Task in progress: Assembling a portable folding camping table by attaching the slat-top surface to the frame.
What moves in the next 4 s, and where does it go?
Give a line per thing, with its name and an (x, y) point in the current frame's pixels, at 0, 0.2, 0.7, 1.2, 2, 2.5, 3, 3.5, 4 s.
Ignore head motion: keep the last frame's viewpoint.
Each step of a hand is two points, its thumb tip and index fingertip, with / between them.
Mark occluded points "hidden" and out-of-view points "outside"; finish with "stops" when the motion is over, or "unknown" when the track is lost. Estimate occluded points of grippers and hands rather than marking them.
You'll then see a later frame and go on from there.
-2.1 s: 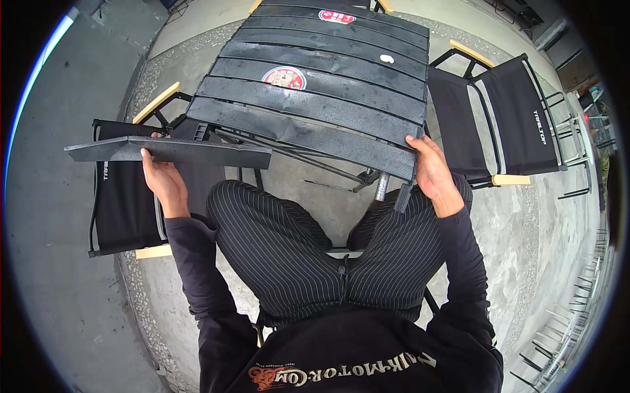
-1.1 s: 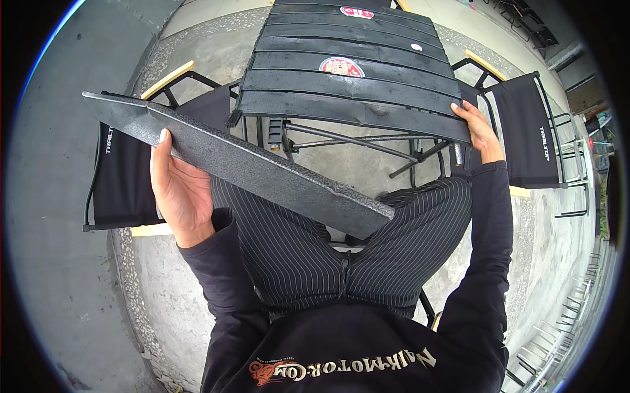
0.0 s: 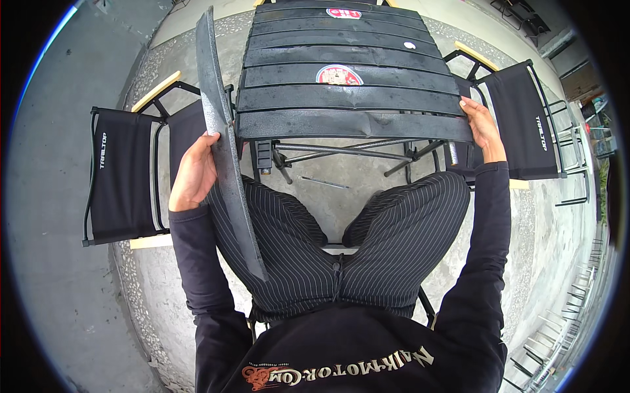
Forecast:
single black metal table slat: (224, 142) (230, 145) (183, 157) (319, 119) (484, 91) (475, 100) (352, 160) (354, 156) (375, 130)
left hand: (212, 133)/(232, 127) (217, 139)/(235, 130) (154, 150)/(180, 119) (333, 197)/(345, 175) (251, 97)/(244, 92) (256, 105)/(260, 102) (234, 148)/(250, 142) (251, 163)/(254, 143) (250, 162)/(255, 144)
right hand: (460, 101)/(455, 97) (463, 101)/(459, 96) (423, 156)/(419, 119) (459, 200)/(456, 138) (475, 111)/(469, 105) (472, 116)/(469, 110) (448, 180)/(433, 125) (451, 184)/(437, 135) (454, 171)/(434, 155)

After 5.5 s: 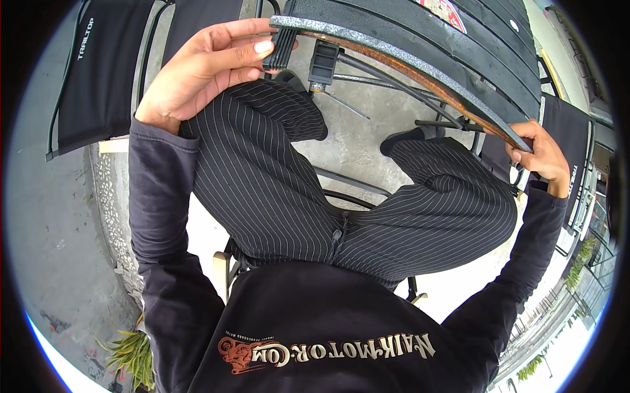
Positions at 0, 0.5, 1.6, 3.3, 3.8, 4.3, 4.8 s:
single black metal table slat: (418, 69) (420, 80) (425, 50) (452, 49) (452, 36) (464, 43) (473, 42)
left hand: (261, 45)/(280, 27) (255, 37)/(277, 20) (288, 16)/(299, 12) outside outside outside outside
right hand: (517, 165)/(494, 141) (513, 169)/(500, 122) (495, 135)/(491, 63) (336, 4)/outside (327, 6)/outside (322, 19)/outside (336, 14)/outside

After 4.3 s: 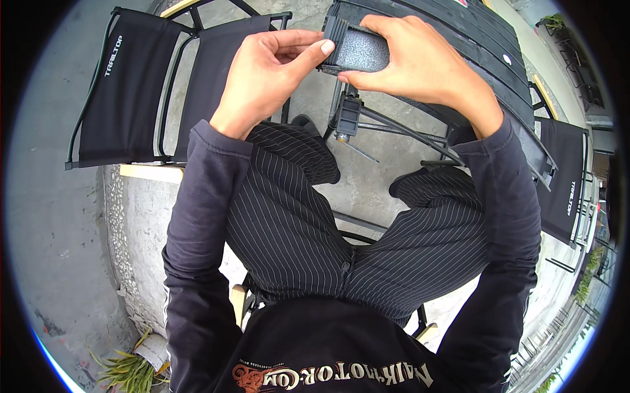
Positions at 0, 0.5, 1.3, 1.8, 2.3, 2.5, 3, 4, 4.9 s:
single black metal table slat: (463, 93) (469, 92) (469, 96) (471, 101) (472, 103) (472, 100) (462, 98) (471, 83) (455, 86)
left hand: (331, 50)/(323, 43) (333, 47)/(329, 33) (330, 46)/(328, 30) (338, 43)/(328, 33) (333, 42)/(322, 29) (333, 44)/(322, 30) (333, 38)/(326, 28) (334, 42)/(325, 23) (336, 46)/(336, 34)
right hand: (346, 77)/(368, 30) (357, 71)/(374, 28) (362, 40)/(372, 31) (363, 39)/(367, 29) (363, 46)/(366, 31) (364, 47)/(364, 29) (375, 80)/(377, 30) (381, 68)/(374, 55) (341, 74)/(363, 64)

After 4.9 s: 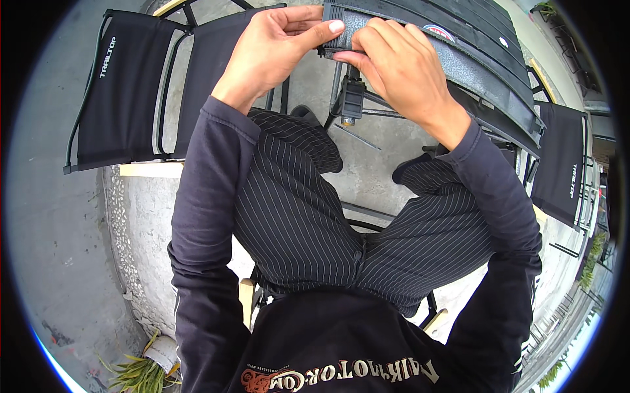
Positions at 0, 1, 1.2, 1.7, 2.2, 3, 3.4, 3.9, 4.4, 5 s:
single black metal table slat: (458, 67) (461, 131) (461, 128) (480, 126) (504, 134) (488, 137) (488, 136) (484, 135) (499, 143) (487, 137)
left hand: (338, 31)/(336, 20) (282, 105)/(323, 81) (332, 132)/(379, 74) (480, 155)/(508, 140) (485, 134)/(511, 143) (470, 145)/(500, 157) (477, 150)/(505, 157) (475, 145)/(505, 157) (478, 137)/(511, 153) (476, 139)/(507, 157)
right hand: (343, 58)/(365, 48) (540, 181)/(527, 170) (531, 176)/(516, 161) (526, 175)/(526, 160) (528, 173)/(528, 160) (519, 179)/(521, 166) (528, 175)/(520, 160) (528, 170)/(515, 161) (537, 167)/(515, 159) (521, 160)/(512, 149)

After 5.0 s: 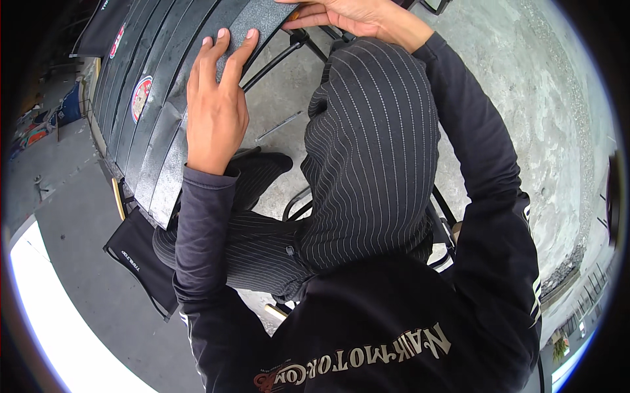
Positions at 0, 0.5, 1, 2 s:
left hand: (226, 82)/(256, 34) (289, 30)/outside (285, 28)/outside (274, 21)/outside
right hand: outside/(274, 2) outside outside outside

